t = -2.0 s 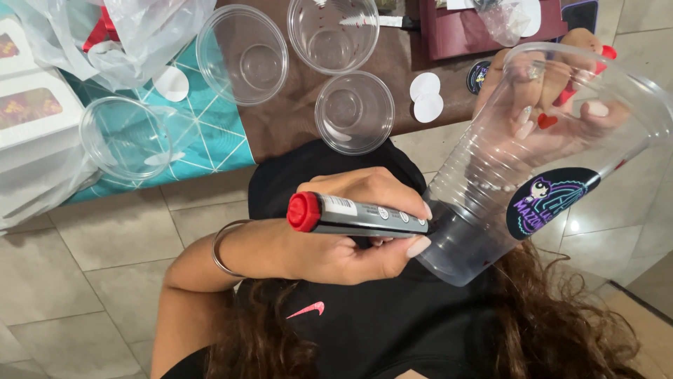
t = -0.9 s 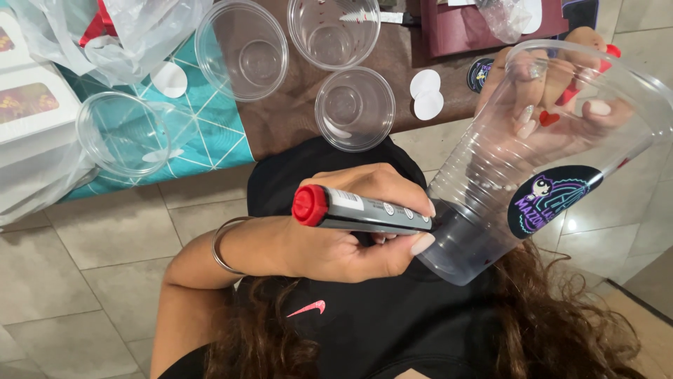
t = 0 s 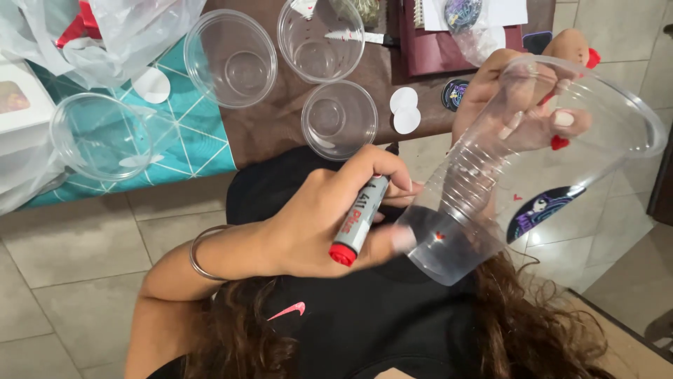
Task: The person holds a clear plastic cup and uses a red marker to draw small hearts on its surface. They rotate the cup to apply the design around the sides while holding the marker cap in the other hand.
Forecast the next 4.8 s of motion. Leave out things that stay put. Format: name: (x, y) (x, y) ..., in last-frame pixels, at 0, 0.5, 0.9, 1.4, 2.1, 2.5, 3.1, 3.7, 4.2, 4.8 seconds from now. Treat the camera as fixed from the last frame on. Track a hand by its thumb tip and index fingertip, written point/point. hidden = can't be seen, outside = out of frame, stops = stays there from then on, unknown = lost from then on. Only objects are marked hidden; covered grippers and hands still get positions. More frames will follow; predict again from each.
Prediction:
clear plastic cup with round sticker and red hearts: (519, 172) (484, 124) (451, 93) (431, 88) (423, 156) (422, 162) (426, 161) stops
grey marker with red end: (361, 215) (331, 162) (327, 161) (219, 161) (263, 179) (295, 192) (304, 183) (308, 179) (311, 183) (284, 185)
red marker cap: (576, 72) (648, 83) outside (653, 63) (620, 159) (618, 179) (625, 186) (633, 181) (632, 183) (631, 171)
left hand: (400, 238)/(400, 186) (383, 215)/(352, 145) (369, 173)/(340, 156) (295, 169)/(239, 130) (364, 173)/(366, 144) (380, 176)/(366, 152) (386, 170)/(378, 149) (392, 170)/(385, 146) (395, 171)/(388, 144) (372, 181)/(363, 155)
right hand: (556, 117)/(573, 82) (586, 76)/(618, 78) (596, 61)/(631, 55) (565, 42)/(610, 52) (556, 127)/(584, 140) (541, 151)/(580, 159) (550, 144)/(586, 161) (559, 142)/(593, 157) (555, 143)/(590, 158) (552, 139)/(587, 154)

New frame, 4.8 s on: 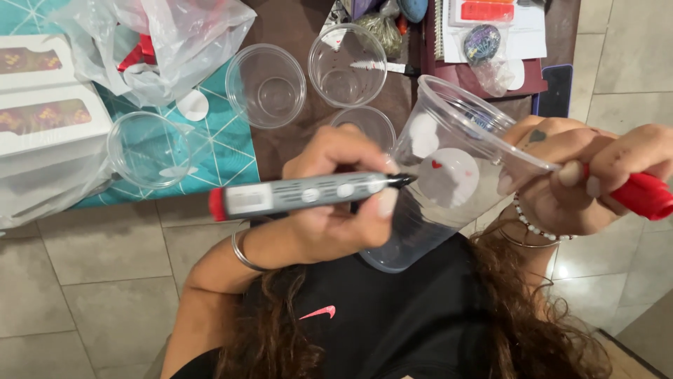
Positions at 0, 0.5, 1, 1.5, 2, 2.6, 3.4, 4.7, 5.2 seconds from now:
clear plastic cup with round sticker and red hearts: (446, 177) (463, 169) (466, 172) (464, 173) (465, 175) (467, 181) (495, 200) stops
grey marker with red end: (313, 193) (318, 227) (322, 227) (324, 228) (326, 228) (297, 189) (340, 230) (344, 233) (342, 236)
red marker cap: (641, 195) (625, 167) (634, 177) (631, 178) (629, 177) (634, 182) hidden hidden hidden
left hand: (392, 192)/(385, 169) (376, 238)/(375, 225) (382, 234)/(379, 222) (379, 233)/(380, 223) (383, 235)/(382, 225) (361, 203)/(357, 180) (416, 237)/(414, 223) (421, 232)/(417, 219) (422, 231)/(419, 218)
right hand: (564, 162)/(598, 177) (586, 140)/(596, 162) (592, 146)/(604, 173) (588, 150)/(604, 176) (584, 150)/(604, 176) (626, 170)/(619, 168) (611, 216)/(576, 216) (609, 208)/(561, 212) (585, 204)/(561, 209)

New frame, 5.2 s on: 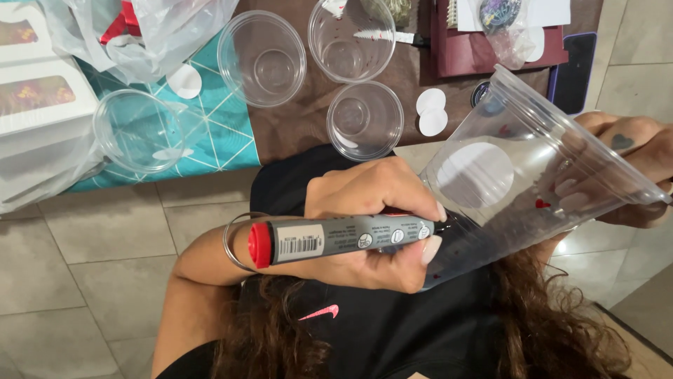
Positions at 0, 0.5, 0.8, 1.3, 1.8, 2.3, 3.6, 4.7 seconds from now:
clear plastic cup with round sticker and red hearts: (508, 187) (508, 185) (508, 186) (509, 187) (510, 188) (465, 143) (452, 146) (451, 147)
grey marker with red end: (347, 236) (346, 237) (345, 242) (340, 243) (335, 241) (335, 212) (340, 216) (342, 220)
red marker cap: hidden hidden hidden hidden hidden (643, 198) (630, 219) (630, 221)
left hand: (435, 233)/(432, 218) (436, 232)/(431, 217) (433, 234)/(430, 220) (427, 234)/(422, 222) (422, 235)/(420, 220) (416, 206)/(411, 183) (422, 198)/(419, 178) (426, 198)/(422, 182)
right hand: (609, 198)/(581, 202) (633, 202)/(586, 201) (595, 202)/(581, 201) (603, 209)/(584, 204) (594, 210)/(592, 200) (561, 158)/(548, 178) (533, 168)/(485, 185) (529, 170)/(482, 186)

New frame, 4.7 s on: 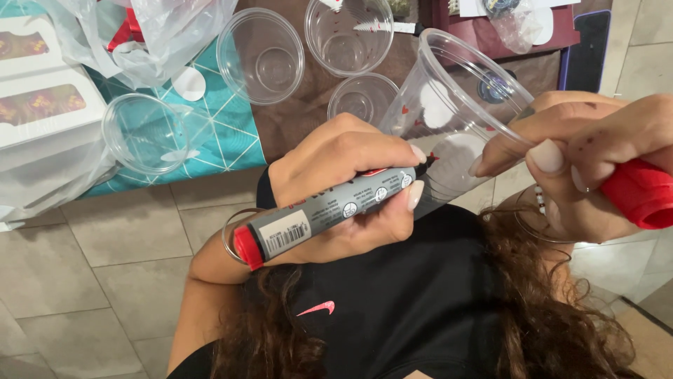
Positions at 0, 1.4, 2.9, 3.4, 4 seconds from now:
clear plastic cup with round sticker and red hearts: (448, 128) (443, 131) (478, 138) (483, 148) (483, 147)
grey marker with red end: (333, 205) (330, 228) (212, 128) (332, 251) (345, 255)
red marker cap: (640, 194) (640, 196) outside outside outside
left hand: (418, 179)/(413, 163) (412, 189)/(411, 175) (281, 114)/(304, 99) (396, 245)/(403, 231) (408, 235)/(412, 224)
right hand: (529, 146)/(483, 168) (534, 147)/(486, 170) (625, 87)/(650, 112) (642, 95)/(639, 138) (643, 97)/(610, 152)

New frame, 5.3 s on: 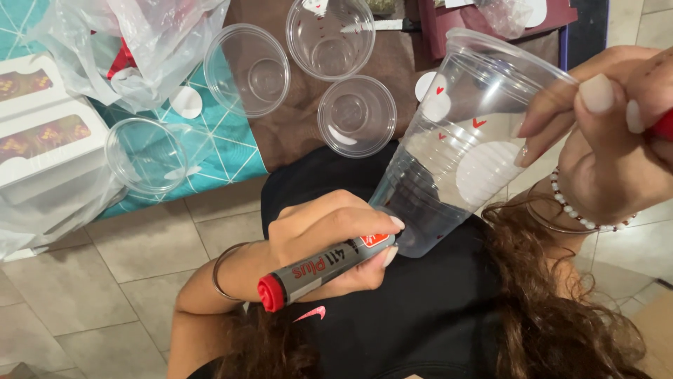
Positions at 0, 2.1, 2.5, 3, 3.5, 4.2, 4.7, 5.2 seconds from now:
clear plastic cup with round sticker and red hearts: (460, 144) (526, 171) (505, 139) (483, 152) (471, 151) (455, 165) (460, 169) (474, 154)
grey marker with red end: (330, 262) (301, 240) (340, 224) (330, 226) (300, 211) (268, 309) (324, 275) (300, 267)
red marker cap: (664, 125) outside (658, 151) outside (671, 116) hidden hidden hidden
left hand: (391, 237)/(395, 228) (344, 208)/(359, 168) (397, 276)/(357, 191) (389, 271)/(347, 176) (373, 268)/(308, 174) (329, 301)/(314, 226) (399, 254)/(397, 238) (367, 248)/(364, 237)
right hand: (603, 83)/(609, 117) outside/(637, 139) (599, 127)/(648, 127) outside/(628, 144) (605, 135)/(543, 138) (625, 167)/(525, 154) (643, 165)/(559, 160) (666, 126)/(598, 131)

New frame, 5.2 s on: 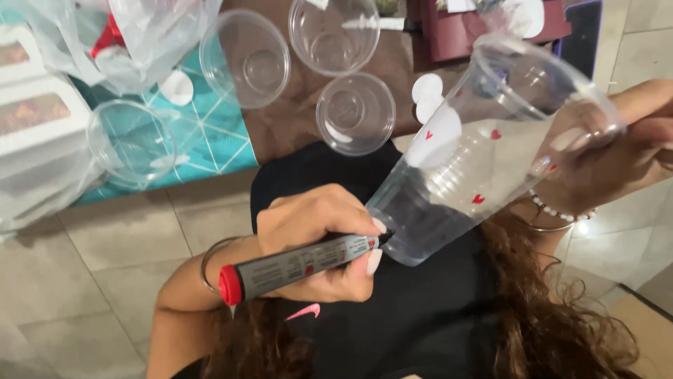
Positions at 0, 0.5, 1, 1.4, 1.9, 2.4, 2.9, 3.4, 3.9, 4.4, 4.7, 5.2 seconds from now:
clear plastic cup with round sticker and red hearts: (478, 156) (483, 155) (483, 152) (481, 153) (482, 153) (494, 159) (487, 172) (483, 172) (483, 172) (483, 170) stops
grey marker with red end: (307, 263) (314, 258) (313, 250) (316, 252) (317, 255) (252, 223) (345, 181) (349, 197) (352, 192) stops
left hand: (377, 246)/(374, 235) (381, 235)/(377, 227) (380, 231)/(377, 224) (383, 233)/(379, 225) (385, 235)/(381, 226) (337, 229)/(333, 195) (441, 193)/(433, 163) (441, 195)/(431, 172) (444, 188)/(437, 174) (447, 193)/(441, 169) (448, 190)/(442, 166) (447, 194)/(401, 208)
right hand: (672, 138)/(601, 139) (665, 125)/(591, 131) (666, 121)/(583, 127) (665, 124)/(586, 129) (665, 122)/(588, 128) (577, 168)/(550, 167) outside/(641, 155) outside/(609, 164) outside/(609, 174) (656, 177)/(589, 181) (648, 176)/(595, 171) (607, 177)/(585, 182)

